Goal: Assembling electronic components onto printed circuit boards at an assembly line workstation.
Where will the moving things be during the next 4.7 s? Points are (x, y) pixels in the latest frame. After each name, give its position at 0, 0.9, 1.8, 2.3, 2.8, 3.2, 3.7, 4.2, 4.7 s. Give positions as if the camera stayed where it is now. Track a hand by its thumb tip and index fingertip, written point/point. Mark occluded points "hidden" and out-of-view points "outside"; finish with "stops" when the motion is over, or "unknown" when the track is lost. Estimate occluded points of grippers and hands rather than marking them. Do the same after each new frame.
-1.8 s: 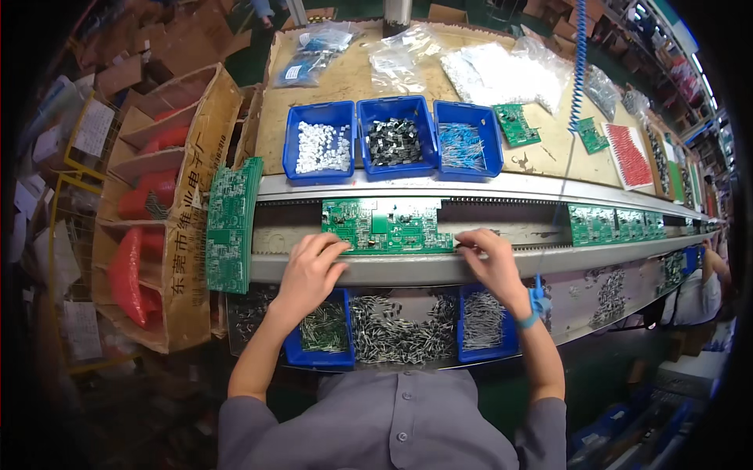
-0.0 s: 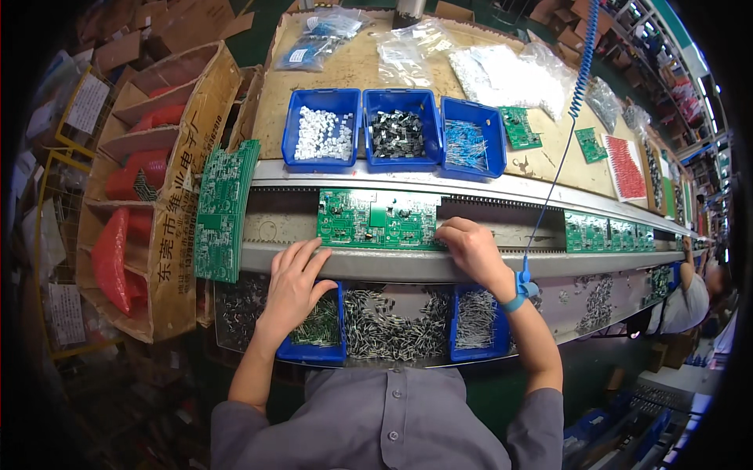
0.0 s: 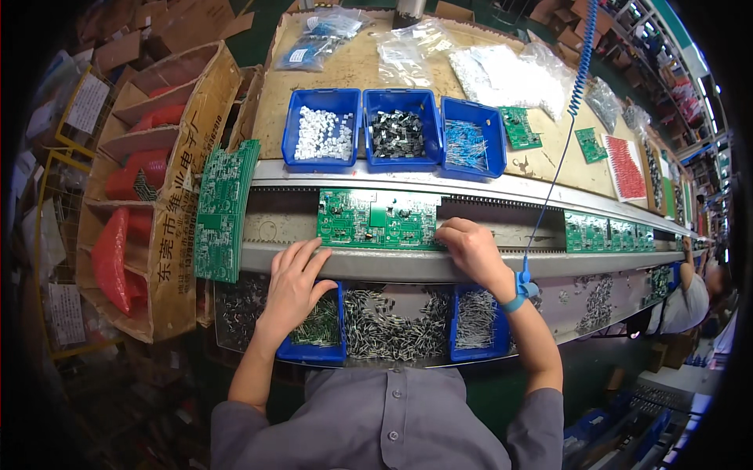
green printed circuit board: (379, 220) (385, 219) (522, 217) (563, 223) (576, 232) stops
left hand: (333, 285)/(328, 250) (316, 304)/(300, 269) (254, 309)/(242, 301) (251, 294)/(246, 290) (248, 304)/(244, 298) (245, 305)/(242, 302) (248, 304)/(246, 300) (257, 298)/(253, 293) (258, 298)/(254, 293)
right hand: (449, 241)/(439, 236) (331, 244)/(333, 241) (481, 235)/(472, 227) (534, 235)/(526, 230) (547, 308)/(551, 300) (540, 317)/(540, 314) (541, 312)/(542, 308) (540, 306)/(542, 301) (540, 303)/(542, 298)

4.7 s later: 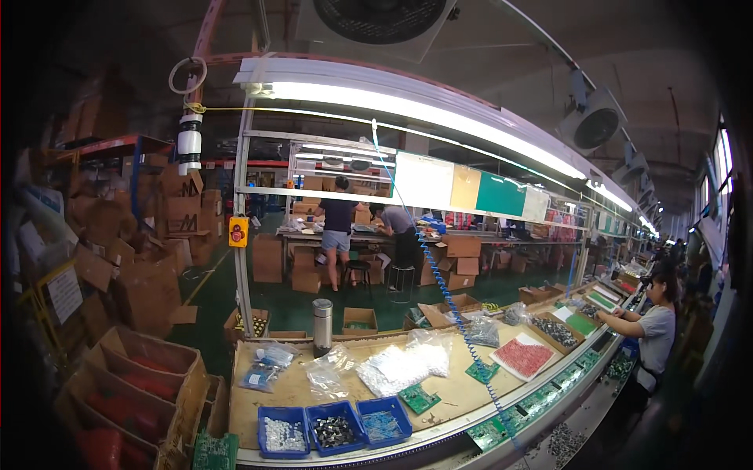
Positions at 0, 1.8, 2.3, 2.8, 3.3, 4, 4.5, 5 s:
right hand: outside outside outside (495, 204)/(485, 204) (471, 27)/(473, 32) outside outside (472, 29)/(474, 20)

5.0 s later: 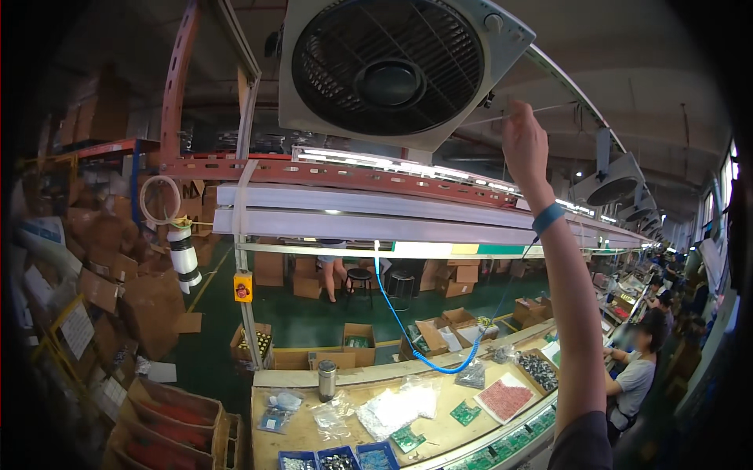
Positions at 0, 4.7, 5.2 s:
right hand: (506, 116)/(511, 103) (507, 75)/(528, 17) (425, 254)/(417, 243)

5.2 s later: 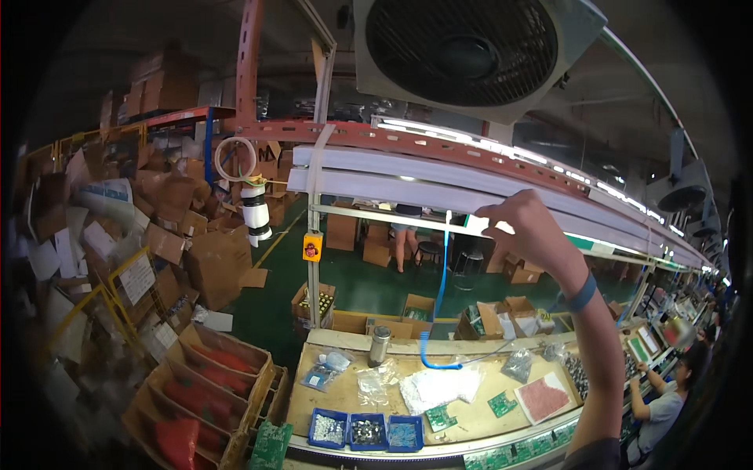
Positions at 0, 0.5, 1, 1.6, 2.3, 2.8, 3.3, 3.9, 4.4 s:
square box fan: (464, 56) (464, 56) (476, 51) (464, 47) (456, 41) (456, 32) (462, 41) (456, 45) (458, 49)
right hand: (494, 230)/(487, 218) (503, 225)/(501, 209) outside outside (530, 39)/outside (529, 46)/outside (535, 31)/outside (517, 14)/outside (518, 1)/outside

